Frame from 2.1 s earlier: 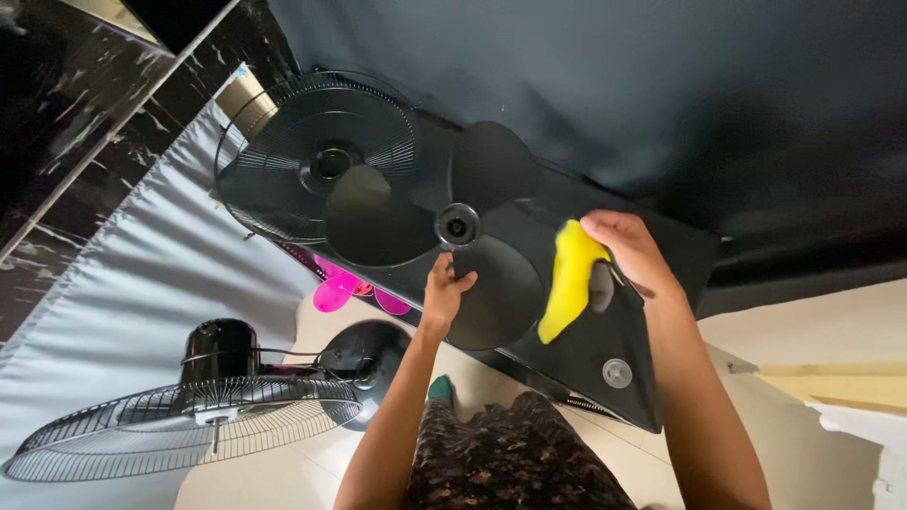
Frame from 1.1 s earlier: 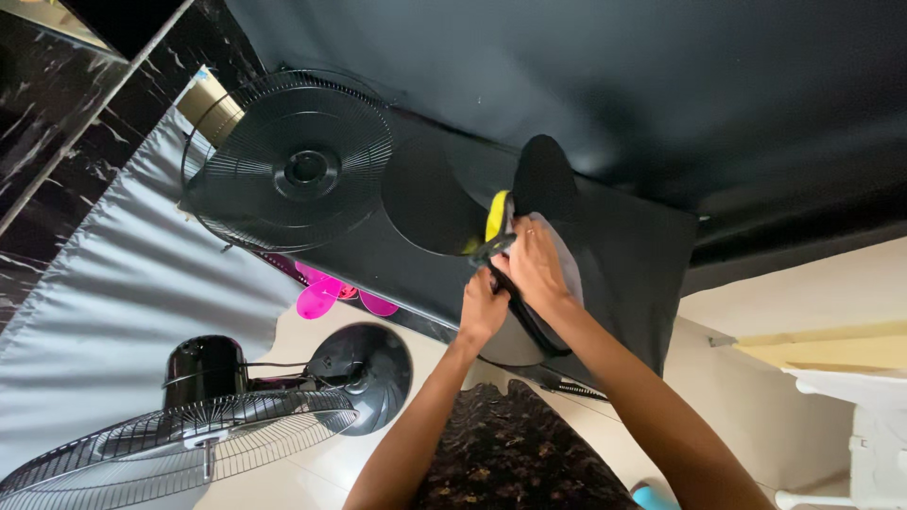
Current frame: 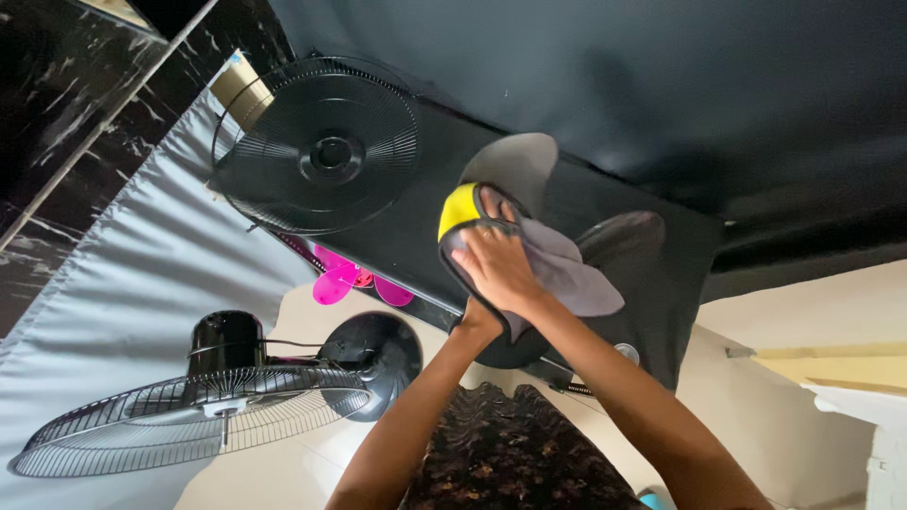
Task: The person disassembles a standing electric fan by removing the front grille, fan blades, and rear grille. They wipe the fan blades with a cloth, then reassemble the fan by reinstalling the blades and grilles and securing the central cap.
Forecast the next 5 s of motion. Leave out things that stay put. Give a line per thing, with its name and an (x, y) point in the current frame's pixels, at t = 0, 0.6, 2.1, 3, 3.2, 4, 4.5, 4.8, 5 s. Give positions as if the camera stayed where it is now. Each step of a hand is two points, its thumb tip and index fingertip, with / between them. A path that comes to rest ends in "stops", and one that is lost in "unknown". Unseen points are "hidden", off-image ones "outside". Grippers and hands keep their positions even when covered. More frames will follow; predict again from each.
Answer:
black three-blade fan propeller: (531, 269) (519, 294) (488, 239) (470, 209) (466, 198) (440, 195) (493, 245) (515, 258) (510, 256)
grey and yellow cloth: (527, 261) (554, 252) (553, 186) (551, 236) (535, 243) (574, 227) (532, 206) (496, 216) (496, 207)
left hand: (515, 301)/(515, 280) (486, 276)/(484, 251) (476, 245)/(476, 241) (456, 218)/(486, 220) (445, 212)/(478, 208) (415, 212)/(451, 200) (505, 245)/(497, 238) (522, 263)/(520, 238) (515, 269)/(514, 241)
right hand: (461, 244)/(470, 231) (549, 141)/(565, 174) (538, 184)/(544, 141) (509, 269)/(508, 235) (486, 285)/(487, 251) (562, 268)/(549, 245) (524, 176)/(524, 175) (458, 238)/(446, 204) (458, 240)/(447, 203)

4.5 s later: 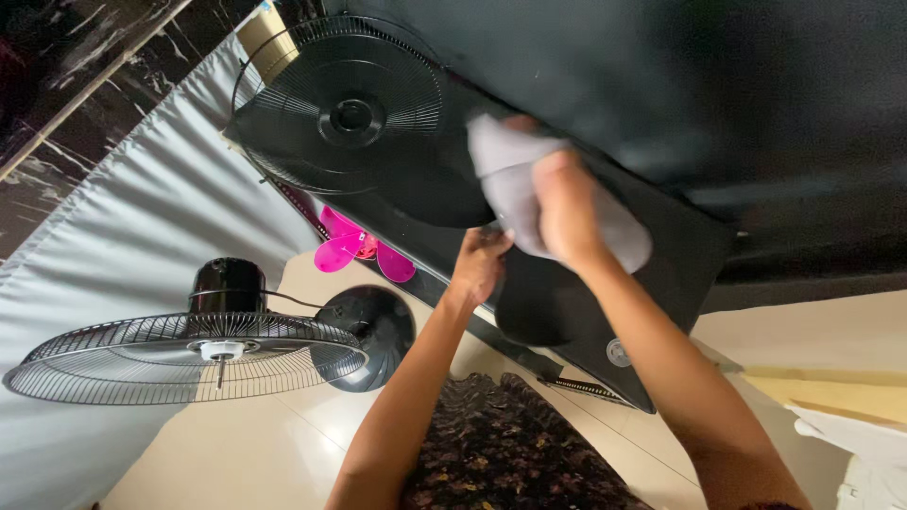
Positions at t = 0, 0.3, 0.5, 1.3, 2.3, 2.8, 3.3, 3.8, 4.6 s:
black three-blade fan propeller: (499, 234) (519, 249) (513, 247) (522, 272) (494, 233) (503, 248) (485, 241) (502, 246) (489, 230)
grey and yellow cloth: (546, 195) (507, 204) (507, 194) (525, 185) (616, 136) (578, 225) (622, 249) (639, 280) (577, 291)
left hand: (511, 235)/(503, 228) (525, 255)/(525, 230) (517, 261)/(518, 233) (524, 286)/(513, 269) (491, 255)/(499, 255) (493, 254)/(500, 254) (482, 248)/(488, 247) (505, 250)/(503, 242) (495, 233)/(490, 227)
right hand: (542, 164)/(540, 164) (466, 222)/(457, 187) (467, 224)/(459, 186) (447, 173)/(434, 155) (668, 94)/(664, 102) (536, 192)/(531, 160) (653, 175)/(621, 179) (642, 208)/(606, 208) (602, 216)/(574, 222)

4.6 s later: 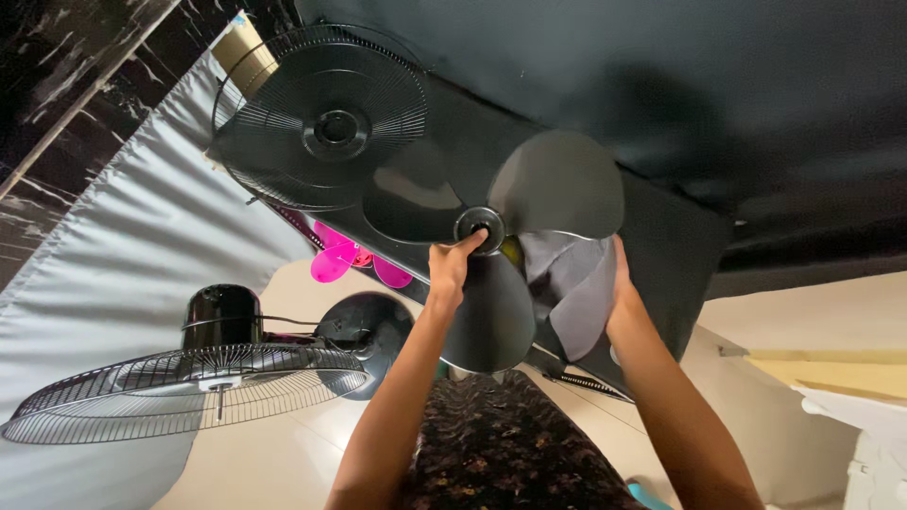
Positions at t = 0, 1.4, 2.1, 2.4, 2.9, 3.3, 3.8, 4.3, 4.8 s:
black three-blade fan propeller: (479, 231) (448, 190) (479, 199) (459, 205) (471, 193) (449, 200) (458, 214) (501, 247) (504, 258)
grey and yellow cloth: (571, 288) (554, 223) (529, 250) (536, 282) (513, 289) (493, 258) (557, 277) (556, 226) (561, 227)
left hand: (485, 234)/(480, 227) (431, 202)/(455, 211) (459, 186)/(485, 206) (446, 197)/(449, 197) (457, 202)/(481, 192) (437, 204)/(470, 198) (443, 212)/(470, 204) (485, 249)/(504, 243) (492, 256)/(512, 264)
right hand: (592, 211)/(564, 218) (545, 245)/(570, 206) (549, 271)/(540, 252) (556, 323)/(531, 303) (485, 284)/(493, 242) (471, 278)/(467, 241) (596, 224)/(590, 227) (536, 187)/(533, 150) (531, 177)/(531, 160)

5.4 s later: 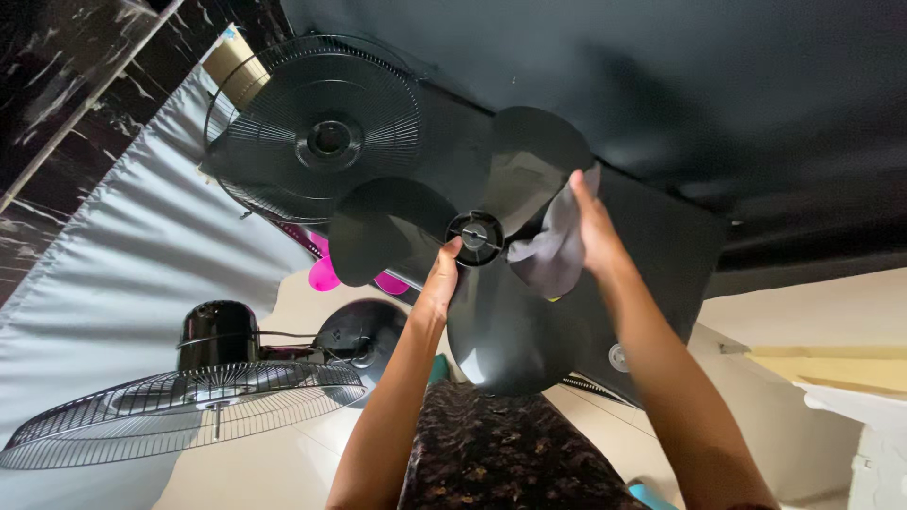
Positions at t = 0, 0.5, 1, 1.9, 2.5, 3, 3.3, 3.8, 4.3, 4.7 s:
black three-blade fan propeller: (475, 238) (460, 238) (500, 258) (500, 257) (510, 282) (513, 270) (485, 246) (480, 238) (489, 238) (489, 238)
grey and yellow cloth: (556, 244) (603, 188) (566, 176) (513, 179) (446, 197) (511, 214) (572, 137) (494, 233) (523, 195) (521, 188)
left hand: (454, 238)/(477, 243) (440, 232)/(476, 237) (486, 255)/(510, 269) (486, 243)/(499, 255) (522, 259)/(525, 234) (519, 271)/(490, 267) (455, 242)/(459, 250) (460, 231)/(472, 235) (466, 226)/(471, 235) (470, 226)/(487, 234)
right hand: (587, 172)/(556, 182) (614, 171)/(590, 170) (514, 189)/(518, 188) (547, 141)/(525, 134) (410, 245)/(400, 216) (493, 149)/(500, 161) (597, 70)/(592, 90) (484, 225)/(486, 210) (528, 196)/(528, 175) (518, 186)/(520, 175)

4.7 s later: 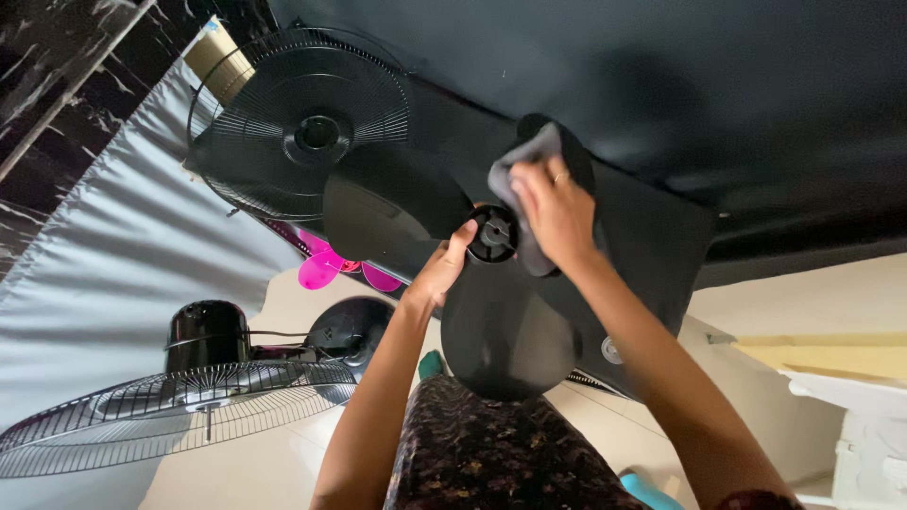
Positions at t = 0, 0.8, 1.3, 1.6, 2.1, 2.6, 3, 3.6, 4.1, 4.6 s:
black three-blade fan propeller: (490, 234) (455, 241) (459, 245) (444, 213) (461, 202) (450, 193) (432, 186) (440, 197) (478, 239) (472, 320)
grey and yellow cloth: (524, 184) (584, 238) (573, 199) (590, 219) (528, 258) (555, 255) (540, 290) (555, 284) stops
left hand: (472, 222)/(489, 230) (427, 226)/(469, 234) (431, 232)/(483, 248) (418, 213)/(437, 204) (451, 200)/(476, 203) (434, 196)/(452, 178) (400, 192)/(437, 169) (470, 219)/(419, 176) (495, 282)/(444, 226) (477, 327)/(451, 300)
right hand: (522, 182)/(523, 171) (620, 184)/(611, 182) (583, 173)/(585, 165) (609, 181)/(603, 180) (507, 242)/(510, 236) (499, 244)/(503, 239) (545, 226)/(547, 222) (583, 222)/(546, 198) (625, 232)/(606, 220) (626, 354)/(609, 328)

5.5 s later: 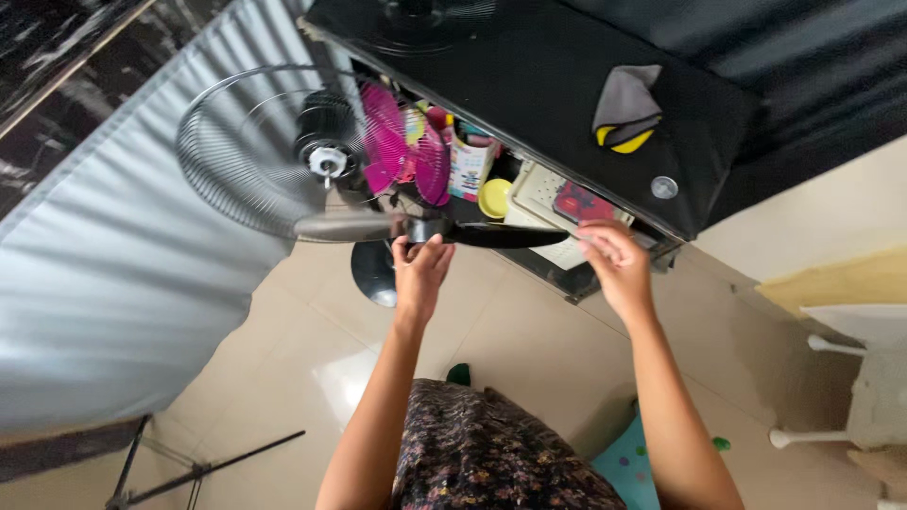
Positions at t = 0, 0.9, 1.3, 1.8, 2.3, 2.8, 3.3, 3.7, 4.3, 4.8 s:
black three-blade fan propeller: (425, 229) (370, 264) (367, 260) (354, 225) (352, 215) (352, 212) (354, 216) (354, 214) (354, 196) (352, 194)
left hand: (434, 241)/(412, 232) (383, 286)/(349, 253) (368, 264)/(350, 248) (375, 241)/(338, 224) (376, 227)/(336, 216) (376, 229)/(340, 213) (376, 224)/(337, 213) (377, 222)/(338, 213) (379, 213)/(340, 193) (377, 208)/(335, 193)
right hand: (582, 244)/(580, 234) (413, 251)/(411, 245) (398, 240)/(386, 232) (403, 138)/(385, 105) (395, 101)/(368, 68) (396, 102)/(368, 79) (396, 100)/(366, 78) (391, 96)/(345, 64) (404, 113)/(351, 75) (412, 118)/(362, 83)

